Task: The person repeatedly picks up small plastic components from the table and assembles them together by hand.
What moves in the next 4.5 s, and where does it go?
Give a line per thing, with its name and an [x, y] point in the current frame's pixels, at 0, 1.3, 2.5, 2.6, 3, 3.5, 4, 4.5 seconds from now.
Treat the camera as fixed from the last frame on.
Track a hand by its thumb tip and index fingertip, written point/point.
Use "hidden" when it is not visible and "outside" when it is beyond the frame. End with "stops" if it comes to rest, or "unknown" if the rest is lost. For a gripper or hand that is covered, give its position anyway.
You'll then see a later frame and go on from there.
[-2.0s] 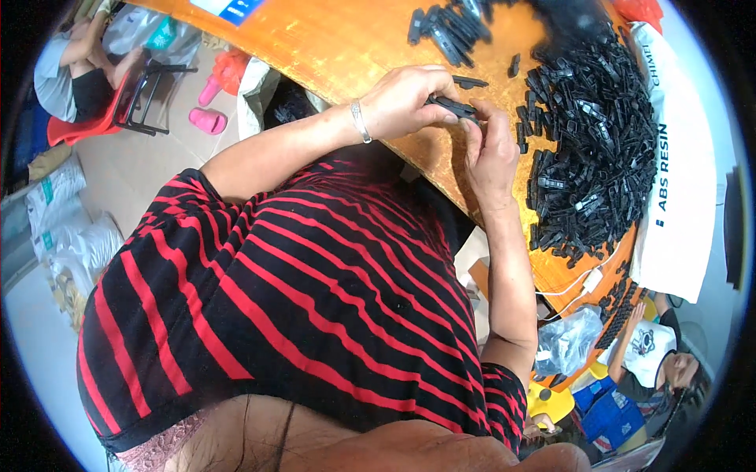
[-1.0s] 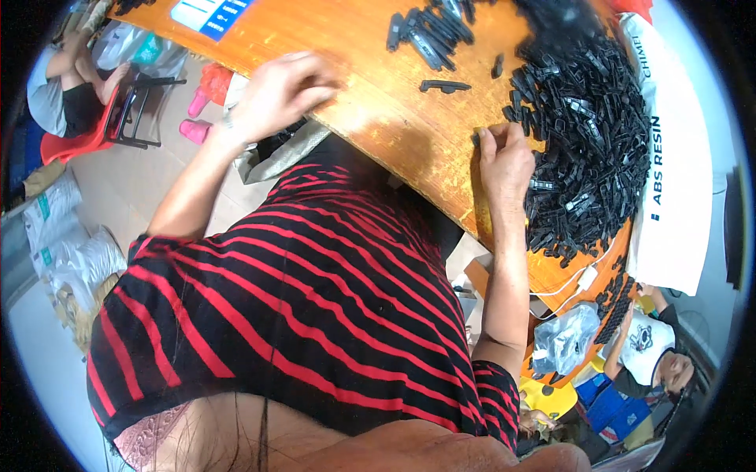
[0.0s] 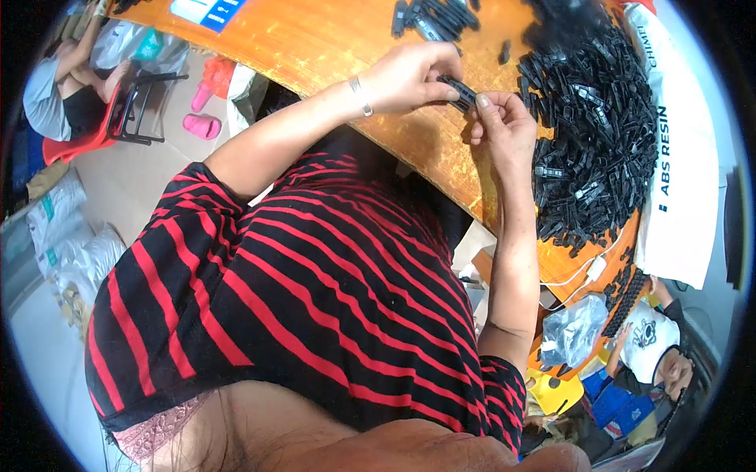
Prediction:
black plastic clip lever: [461, 88] [457, 106] hidden hidden hidden hidden hidden hidden
black plastic clip lever: [399, 18] [399, 18] [399, 29] [399, 28] [446, 71] [438, 93] [440, 95] [404, 118]
black plastic clip base: hidden hidden [429, 94] [426, 91] [433, 98] [434, 101] [436, 100] [407, 126]
left hand: [453, 94]/[452, 78] [447, 92]/[438, 84] [389, 26]/[393, 18] [387, 30]/[391, 21] [438, 72]/[448, 58] [432, 78]/[425, 76] [428, 83]/[419, 78] [395, 119]/[396, 116]
right hand: [479, 95]/[479, 99] [463, 109]/[475, 119] [437, 107]/[444, 105] [442, 94]/[447, 90] [463, 87]/[460, 92] [448, 97]/[453, 106] [447, 97]/[457, 108] [429, 121]/[435, 126]

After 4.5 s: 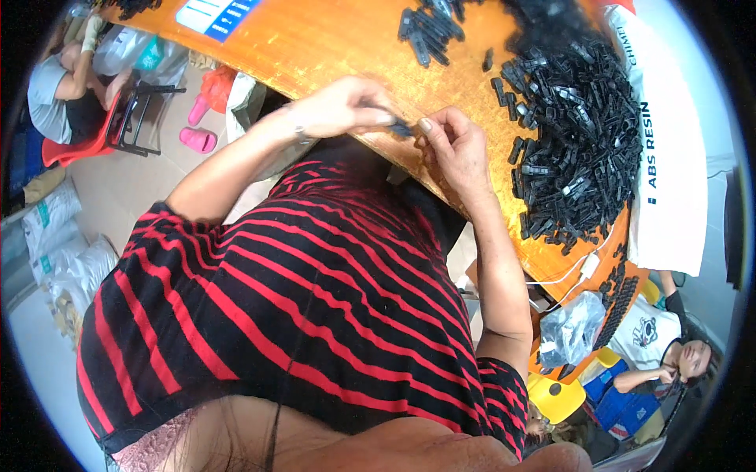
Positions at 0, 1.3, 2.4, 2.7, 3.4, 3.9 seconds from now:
black plastic clip lever: hidden [452, 83] [436, 115] [437, 118] hidden hidden
black plastic clip base: hidden hidden hidden hidden [522, 104] [436, 102]
left hand: [387, 124]/[388, 122] [438, 81]/[435, 70] [428, 103]/[418, 96] [429, 106]/[421, 97] [268, 98]/[267, 82] [422, 50]/[421, 41]
right hand: [419, 126]/[425, 131] [458, 94]/[465, 86] [444, 117]/[453, 127] [440, 122]/[449, 131] [514, 106]/[528, 107] [438, 112]/[448, 110]

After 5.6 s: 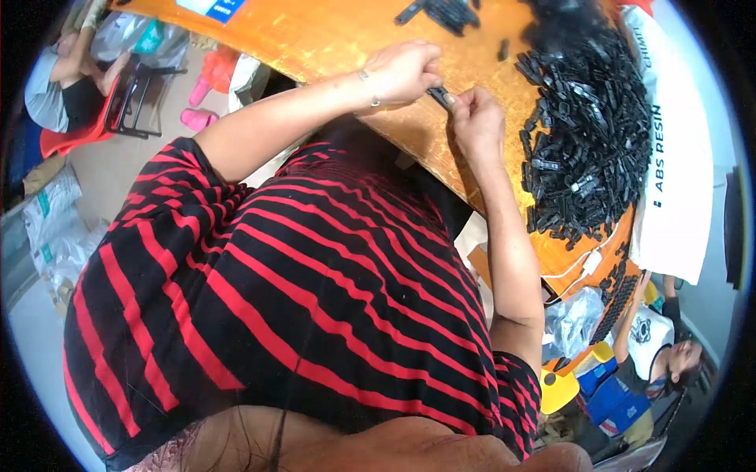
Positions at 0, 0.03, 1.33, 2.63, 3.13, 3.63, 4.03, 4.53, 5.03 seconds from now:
black plastic clip lever: [409, 12] [409, 12] [409, 12] [440, 83] [444, 81] [448, 79] stops
black plastic clip base: hidden hidden [508, 127] [435, 89] [440, 87] [443, 84] [443, 79] stops
left hand: [436, 80]/[423, 70] [435, 80]/[423, 71] [395, 24]/[387, 6] [437, 69]/[427, 67] [439, 65]/[424, 62] [443, 64]/[430, 59] [450, 59]/[440, 55] [441, 67]/[430, 61] [441, 66]/[427, 61]
right hand: [449, 99]/[460, 108] [448, 99]/[459, 108] [503, 134]/[515, 130] [450, 84]/[453, 95] [450, 80]/[455, 92] [455, 78]/[459, 90] [464, 73]/[465, 86] [459, 72]/[464, 81] [457, 73]/[470, 82]

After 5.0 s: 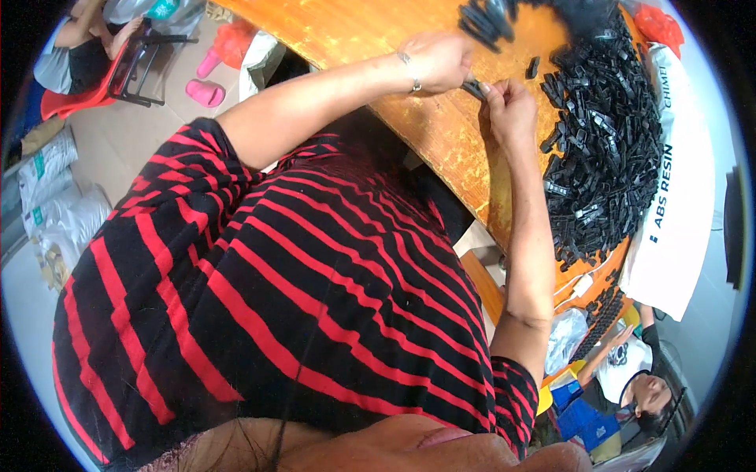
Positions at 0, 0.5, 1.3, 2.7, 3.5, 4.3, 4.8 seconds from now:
black plastic clip lever: [475, 86] [457, 91] hidden hidden hidden hidden hidden
black plastic clip base: [472, 91] [458, 97] hidden hidden hidden hidden hidden
black plastic clip lever: [478, 37] [478, 37] [478, 37] [472, 84] [468, 90] [459, 94] hidden
black plastic clip base: hidden hidden [559, 130] [464, 89] [464, 95] [451, 94] hidden
left hand: [468, 77]/[454, 69] [457, 102]/[454, 91] [389, 44]/[388, 31] [472, 68]/[463, 58] [469, 74]/[454, 63] [449, 101]/[452, 88] [320, 41]/[321, 27]
right hand: [481, 85]/[493, 97] [476, 101]/[488, 103] [557, 149]/[553, 141] [480, 92]/[482, 98] [474, 94]/[483, 105] [460, 111]/[471, 104] [546, 84]/[542, 74]

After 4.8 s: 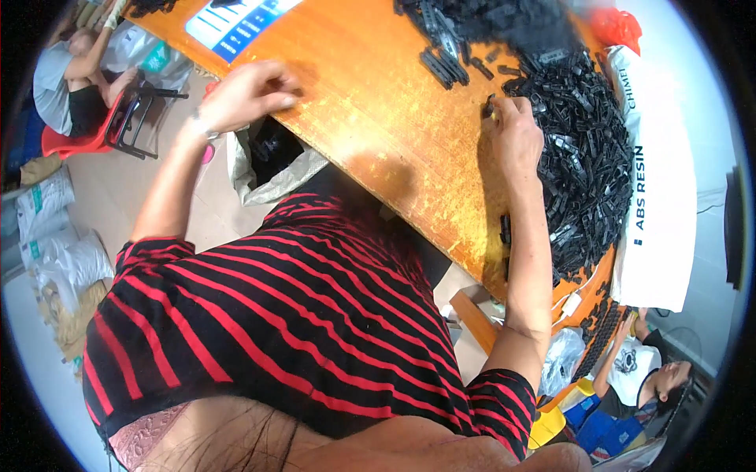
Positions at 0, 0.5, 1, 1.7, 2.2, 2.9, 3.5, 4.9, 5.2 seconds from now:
black plastic clip lever: [437, 70] [439, 69] [434, 83] [415, 105] [423, 118] [458, 108] [432, 117] [422, 119] [395, 127]
short black plastic piece: [491, 104] [454, 116] [411, 109] hidden hidden hidden hidden hidden hidden
black plastic clip base: hidden hidden hidden [455, 125] [449, 132] [434, 127] [425, 123] [431, 130] [404, 137]
left hand: [291, 106]/[291, 92] [429, 72]/[430, 63] [422, 85]/[418, 75] [414, 115]/[418, 94] [414, 119]/[422, 107] [449, 109]/[451, 112] [433, 105]/[424, 104] [421, 121]/[410, 115] [404, 137]/[401, 139]
right hand: [503, 117]/[498, 108] [461, 125]/[468, 120] [446, 117]/[451, 109] [472, 125]/[473, 130] [462, 138]/[465, 145] [445, 114]/[450, 120] [444, 116]/[445, 125] [435, 129]/[444, 136] [414, 141]/[420, 146]

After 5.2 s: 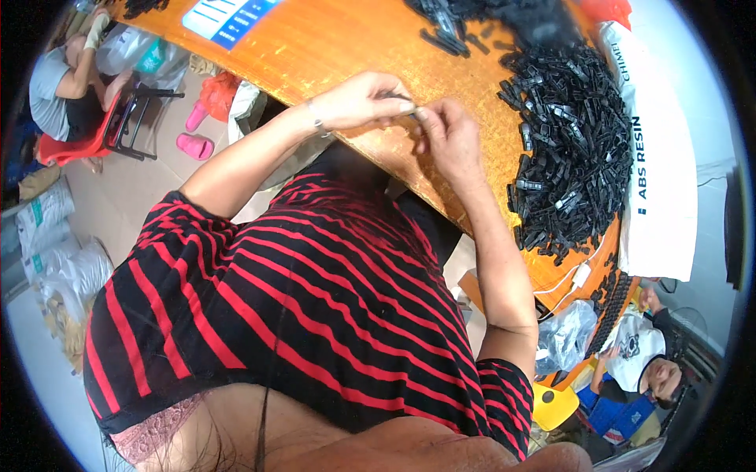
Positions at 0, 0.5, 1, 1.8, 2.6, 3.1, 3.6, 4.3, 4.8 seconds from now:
black plastic clip lever: [438, 42] [438, 42] [440, 49] [437, 92] [435, 99] [416, 101] hidden hidden hidden
black plastic clip base: hidden [507, 89] [436, 97] [430, 97] [432, 104] [423, 111] hidden hidden hidden
black plastic clip lever: hidden hidden [444, 39] [444, 39] [444, 39] [444, 39] [444, 39] [455, 58] [437, 84]
black plastic clip base: hidden hidden [495, 77] [495, 77] [495, 77] [495, 77] [496, 74] [434, 89] [434, 92]
left hand: [409, 107]/[406, 111] [331, 76]/[329, 66] [430, 47]/[427, 37] [433, 81]/[425, 75] [429, 87]/[419, 79] [417, 107]/[410, 104] [322, 64]/[321, 55] [453, 62]/[446, 65] [444, 74]/[436, 73]
right hand: [418, 112]/[424, 118] [503, 92]/[514, 99] [438, 104]/[442, 99] [448, 94]/[448, 103] [440, 102]/[453, 110] [437, 112]/[447, 112] [496, 83]/[505, 82] [456, 76]/[465, 72] [450, 87]/[451, 96]

